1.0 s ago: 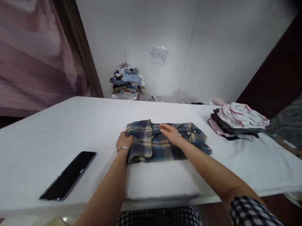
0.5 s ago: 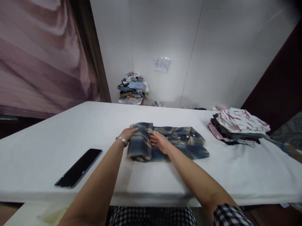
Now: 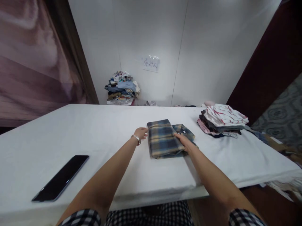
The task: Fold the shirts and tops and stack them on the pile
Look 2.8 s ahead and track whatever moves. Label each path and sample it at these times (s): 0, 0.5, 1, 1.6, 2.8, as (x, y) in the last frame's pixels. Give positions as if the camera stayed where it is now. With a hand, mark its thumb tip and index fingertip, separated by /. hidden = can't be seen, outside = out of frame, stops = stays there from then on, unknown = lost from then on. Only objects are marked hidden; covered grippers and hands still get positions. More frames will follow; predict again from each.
blue and yellow plaid shirt: (168, 138) (167, 139) (164, 143) (165, 144) (154, 146)
left hand: (150, 129)/(148, 130) (154, 133)/(151, 135) (151, 138)/(148, 138) (162, 126)/(159, 122) (137, 158)/(136, 155)
right hand: (173, 134)/(172, 135) (172, 141)/(170, 136) (170, 143)/(169, 137) (180, 159)/(177, 160) (173, 155)/(170, 154)

